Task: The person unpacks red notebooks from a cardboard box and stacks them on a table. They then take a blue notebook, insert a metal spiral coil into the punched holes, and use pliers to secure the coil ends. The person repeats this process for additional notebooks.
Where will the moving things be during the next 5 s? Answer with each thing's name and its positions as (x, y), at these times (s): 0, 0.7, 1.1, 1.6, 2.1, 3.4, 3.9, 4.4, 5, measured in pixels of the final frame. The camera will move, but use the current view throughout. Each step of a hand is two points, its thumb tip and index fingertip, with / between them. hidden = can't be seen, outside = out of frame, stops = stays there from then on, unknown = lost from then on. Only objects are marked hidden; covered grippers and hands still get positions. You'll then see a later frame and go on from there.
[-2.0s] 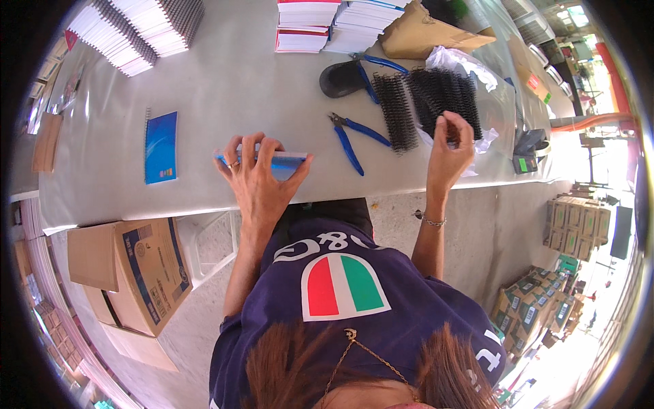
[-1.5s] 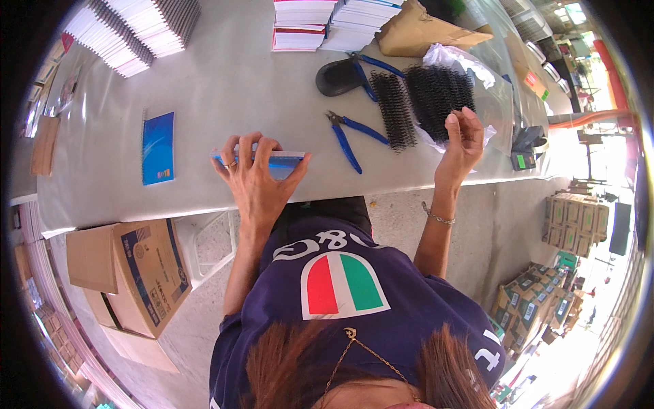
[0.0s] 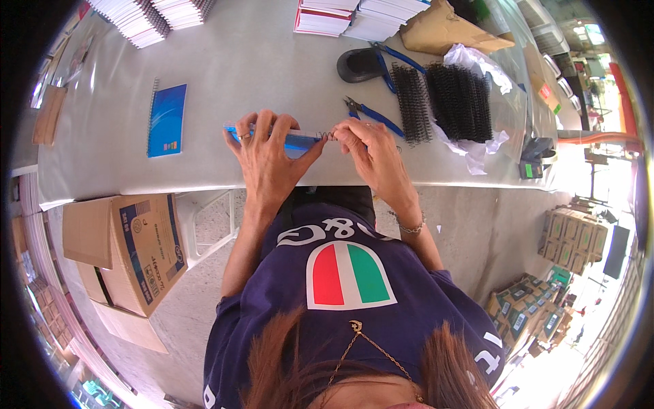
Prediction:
blue notebook: (276, 139) (274, 138) (269, 138) (274, 135) (265, 137) (281, 136) (284, 135) (310, 140) (311, 140)
black spiral coil: (335, 137) (354, 139) (352, 137) (345, 144) (348, 158) (354, 160) (356, 168) (372, 168) (363, 166)
black rubber pad: (360, 65) (360, 65) (360, 65) (360, 65) (331, 98) (342, 134) (338, 133) (348, 137) (349, 136)
left hand: (319, 144)/(295, 132) (310, 142)/(292, 128) (291, 135)/(259, 110) (297, 144)/(262, 122) (285, 150)/(253, 128) (299, 146)/(248, 101) (293, 144)/(249, 97) (310, 146)/(284, 104) (305, 144)/(290, 113)
right hand: (334, 141)/(335, 138) (324, 136)/(330, 132) (315, 136)/(320, 126) (372, 115)/(376, 90) (334, 111)/(341, 103) (375, 143)/(358, 140) (355, 143)/(359, 140) (378, 143)/(377, 143) (361, 150)/(368, 144)

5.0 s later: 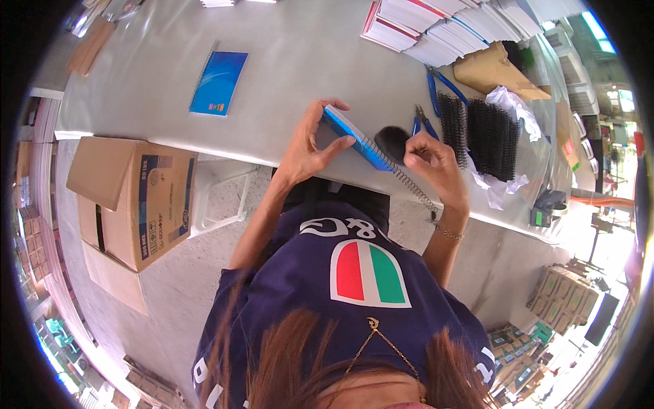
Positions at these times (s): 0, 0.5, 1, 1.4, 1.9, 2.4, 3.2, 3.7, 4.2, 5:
black spiral coil: (400, 175) (400, 170) (399, 169) (392, 166) (390, 174) (385, 163) (378, 157) (376, 151) (364, 122) (363, 125)
black rubber pad: (394, 143) (397, 142) (412, 147) (389, 139) (378, 140) (373, 133) (363, 121) (366, 117) (383, 85) (383, 85)
blue-handled pliers: (422, 123) (422, 123) (422, 123) (422, 123) (422, 123) (422, 123) (422, 123) (422, 123) (422, 123) (406, 147)
left hand: (351, 141)/(343, 109) (353, 139)/(345, 109) (354, 139)/(345, 115) (350, 137)/(347, 110) (349, 140)/(347, 112) (345, 136)/(345, 109) (346, 134)/(349, 94) (346, 134)/(349, 95) (335, 128)/(335, 112) (328, 128)/(322, 122)
right hand: (401, 160)/(408, 156) (408, 154)/(409, 149) (422, 149)/(411, 150) (419, 150)/(405, 148) (394, 157)/(395, 154) (383, 142)/(392, 140) (371, 133)/(376, 136) (369, 126)/(379, 128) (412, 109)/(419, 95) (379, 167)/(410, 126)

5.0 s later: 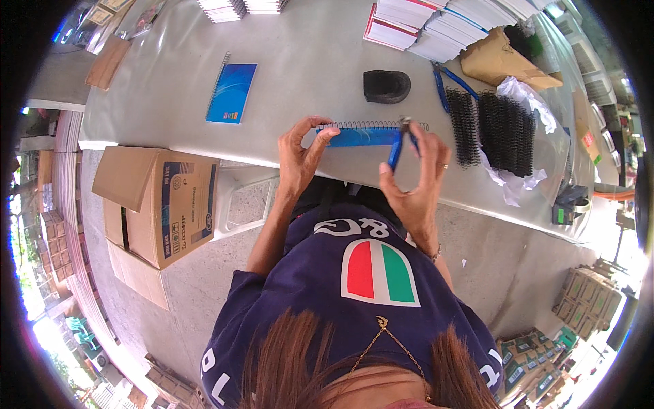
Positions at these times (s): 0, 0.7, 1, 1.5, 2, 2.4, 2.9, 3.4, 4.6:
blue notebook: (358, 135) (362, 126) (363, 125) (300, 110) (225, 92) (238, 88) stops
black spiral coil: (371, 126) (369, 113) (361, 112) (308, 85) (242, 92) (253, 97) (248, 98) stops
blue-handled pliers: (403, 143) (342, 161) (341, 161) (411, 133) (420, 127) (423, 128) (423, 126) (424, 135) (424, 135)
blue notebook: hidden hidden hidden hidden hidden hidden hidden outside (520, 31)
left hand: (335, 131)/(330, 126) (328, 133)/(330, 122) (326, 134)/(330, 120) (266, 113)/(269, 98) (234, 57)/(252, 47) (234, 120)/(239, 85) (228, 125)/(232, 92) (226, 126)/(229, 94) (414, 110)/(450, 62)
right hand: (386, 166)/(413, 124) (341, 187)/(344, 141) (339, 190)/(347, 141) (404, 153)/(410, 122) (410, 140)/(419, 119) (413, 143)/(422, 122) (414, 141)/(424, 121) (556, 51)/(560, 40) (537, 66)/(549, 50)

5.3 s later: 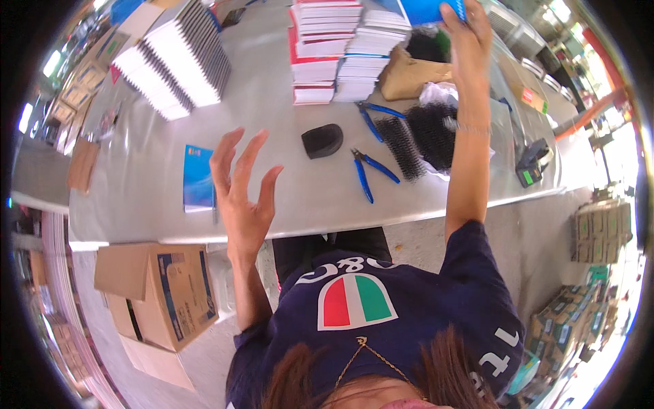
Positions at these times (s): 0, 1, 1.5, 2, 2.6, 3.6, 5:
blue notebook: (431, 8) (296, 190) (288, 189) (286, 190) (294, 194) stops
black spiral coil: hidden hidden hidden hidden (472, 152) (347, 178) (357, 181)
left hand: (278, 168)/(267, 133) (307, 194)/(301, 181) (320, 188)/(292, 181) (317, 187)/(294, 185) (330, 190)/(310, 188) (335, 192)/(313, 187) (312, 197)/(306, 187)
right hand: (449, 21)/(456, 4) (454, 153)/(462, 148) (450, 153)/(456, 149) (449, 153)/(454, 149) (468, 151)/(471, 149) (342, 185)/(344, 175) (330, 194)/(330, 184)

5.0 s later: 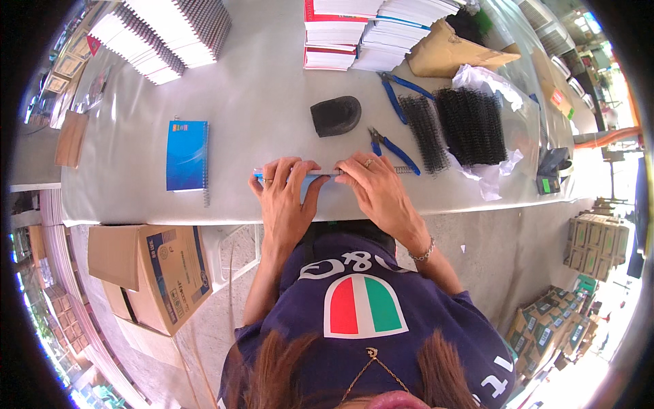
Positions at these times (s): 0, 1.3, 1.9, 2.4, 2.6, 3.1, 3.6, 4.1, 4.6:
blue notebook: (296, 175) (280, 178) (271, 164) (294, 183) (313, 195) (310, 206) (321, 197) (325, 192) (340, 196)
black spiral coil: (374, 170) (352, 198) (335, 174) (369, 193) (382, 198) (375, 197) (378, 188) (376, 196) (388, 193)
left hand: (319, 181)/(314, 169) (289, 193)/(295, 190) (278, 183)/(282, 174) (284, 190)/(282, 184) (290, 192)/(288, 188) (284, 191)/(281, 188) (290, 185)/(287, 181) (281, 180)/(279, 175) (309, 186)/(307, 178)
right hand: (341, 182)/(342, 170) (342, 189)/(333, 161) (330, 183)/(329, 162) (336, 204)/(335, 189) (344, 207)/(342, 192) (334, 210)/(331, 200) (335, 203)/(334, 195) (336, 196)/(340, 178) (355, 196)/(354, 186)

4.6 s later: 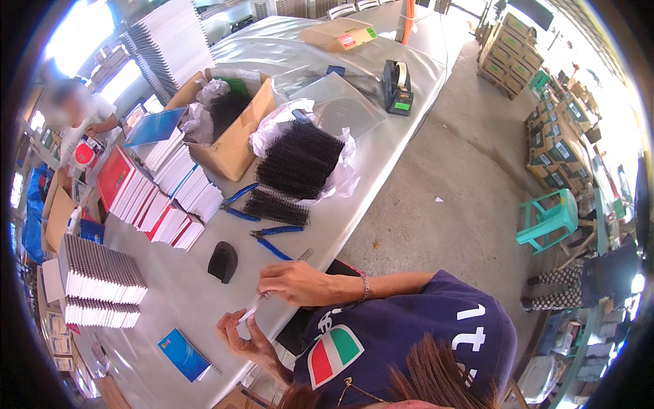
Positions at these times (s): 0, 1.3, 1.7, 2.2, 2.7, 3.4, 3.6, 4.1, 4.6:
blue notebook: (247, 312) (242, 258) (189, 280) (165, 268) (168, 260) stops
black spiral coil: (289, 272) (320, 246) (326, 205) (328, 201) (296, 160) (216, 108) (223, 105) (220, 120) (218, 114)
blue notebook: (155, 126) (155, 126) (155, 126) (155, 126) (155, 126) (146, 106) (168, 72) (161, 86) (142, 104)
left hand: (248, 314)/(242, 312) (259, 266)/(260, 255) (195, 272)/(196, 257) (162, 259)/(161, 260) (168, 252)/(149, 258) (199, 319)/(182, 318) (208, 318)/(196, 314) (210, 317)/(201, 312) (194, 278)/(187, 271)
right hand: (274, 294)/(265, 291) (297, 233)/(285, 233) (304, 203)/(297, 200) (309, 200)/(304, 201) (278, 160)/(274, 157) (185, 93)/(184, 98) (200, 85)/(189, 89) (196, 95)/(191, 98) (175, 82)/(177, 87)

